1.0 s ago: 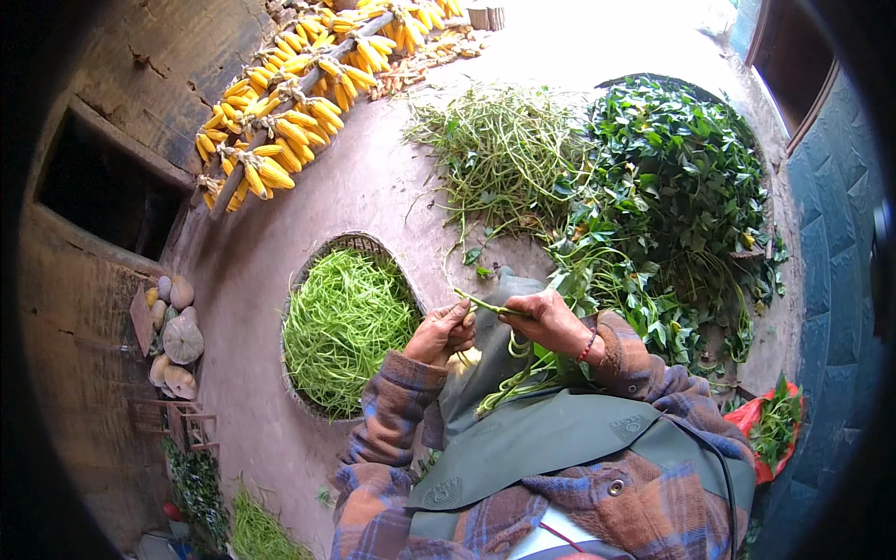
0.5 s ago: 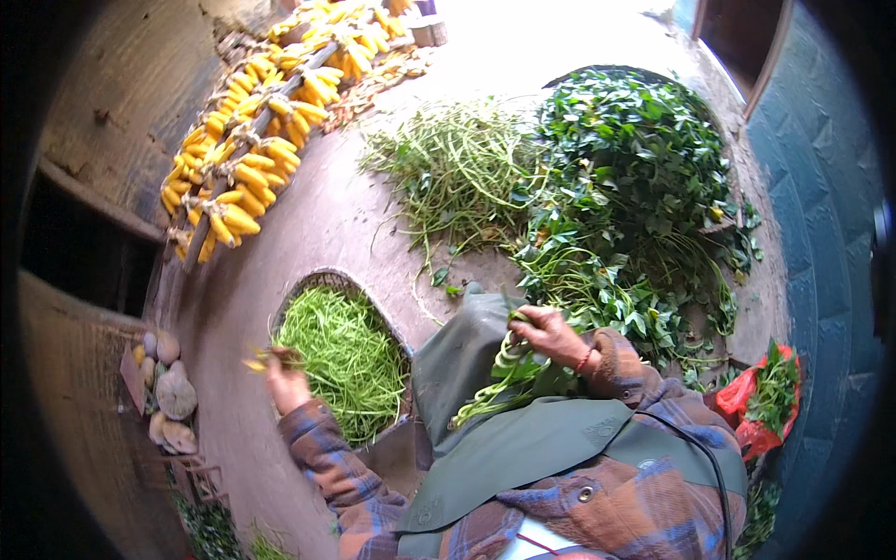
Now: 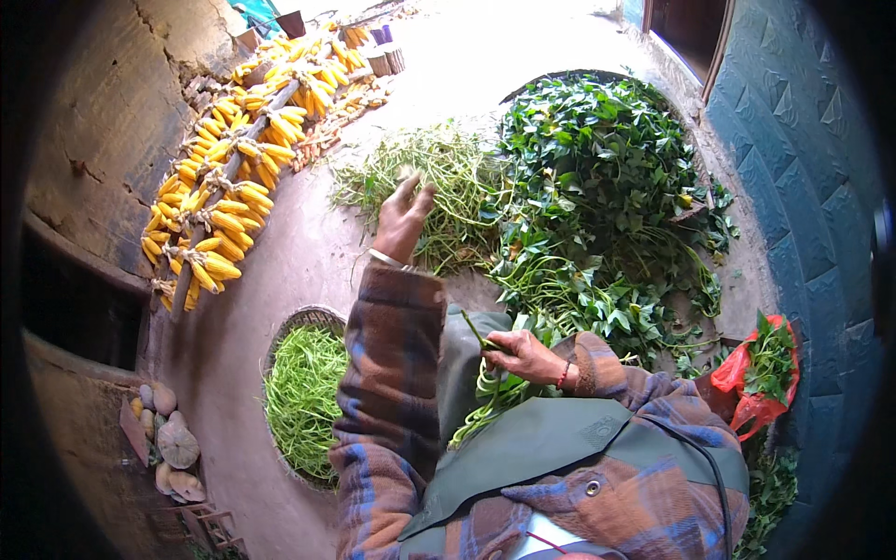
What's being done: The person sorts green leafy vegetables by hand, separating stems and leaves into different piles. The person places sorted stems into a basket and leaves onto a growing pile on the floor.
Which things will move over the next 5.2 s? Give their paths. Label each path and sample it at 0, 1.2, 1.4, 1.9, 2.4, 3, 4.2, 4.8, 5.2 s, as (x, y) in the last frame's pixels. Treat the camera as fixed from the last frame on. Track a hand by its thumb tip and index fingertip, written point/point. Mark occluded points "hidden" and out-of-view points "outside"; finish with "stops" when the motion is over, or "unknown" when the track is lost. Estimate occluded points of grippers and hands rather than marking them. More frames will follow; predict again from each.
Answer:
green vine with thick stem and leaves: (483, 344) (416, 367) (384, 370) (384, 361) (410, 362) (431, 357) (385, 371) (399, 366) (395, 375)
bunch of green leaf stalks: (493, 395) (496, 371) (479, 335) (485, 376) (498, 363) (517, 362) (484, 380) (455, 369) (487, 387)
left hand: (428, 189)/(420, 175) (432, 365)/(421, 363) (404, 368)/(395, 355) (400, 361)/(382, 349) (422, 367)/(414, 348) (436, 370)/(431, 353) (375, 369)/(373, 349) (419, 355)/(415, 342) (403, 374)/(402, 344)
right hand: (485, 357)/(493, 353) (467, 326)/(464, 332) (433, 270)/(426, 272) (413, 353)/(416, 346) (443, 336)/(444, 329) (448, 312)/(451, 309) (425, 359)/(414, 354) (421, 351)/(415, 341) (421, 355)/(396, 358)

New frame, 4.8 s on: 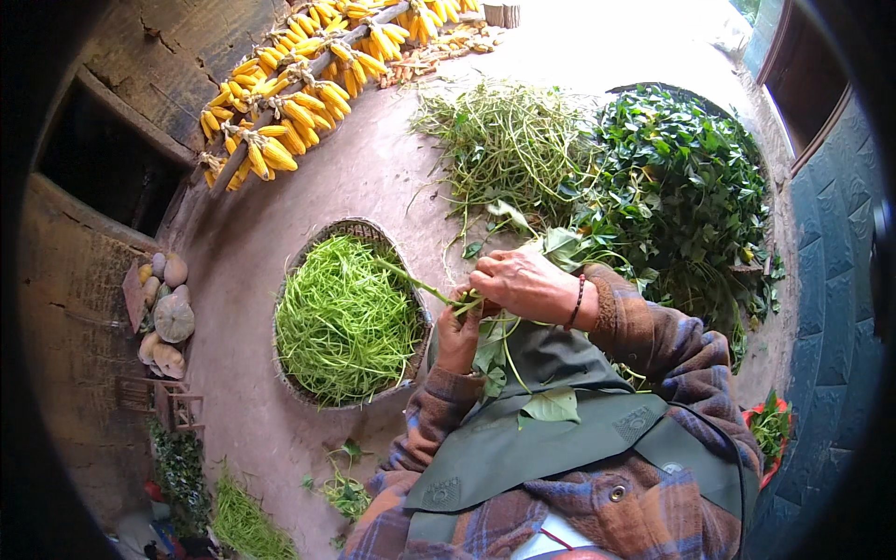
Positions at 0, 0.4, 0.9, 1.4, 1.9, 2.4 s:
green vine with thick stem and leaves: (456, 304) (452, 311) (442, 316) (418, 308) (435, 322) (468, 295)
bunch of green leaf stalks: (515, 325) (540, 353) (516, 358) (558, 300) (524, 305) (508, 293)
left hand: (480, 299)/(478, 285) (462, 313)/(468, 282) (458, 320)/(459, 279) (397, 300)/(391, 279) (461, 317)/(456, 290) (457, 275)/(472, 279)
right hand: (488, 295)/(486, 284) (486, 299)/(460, 295) (474, 314)/(464, 304) (561, 246)/(553, 251) (473, 312)/(480, 299) (482, 325)/(480, 307)

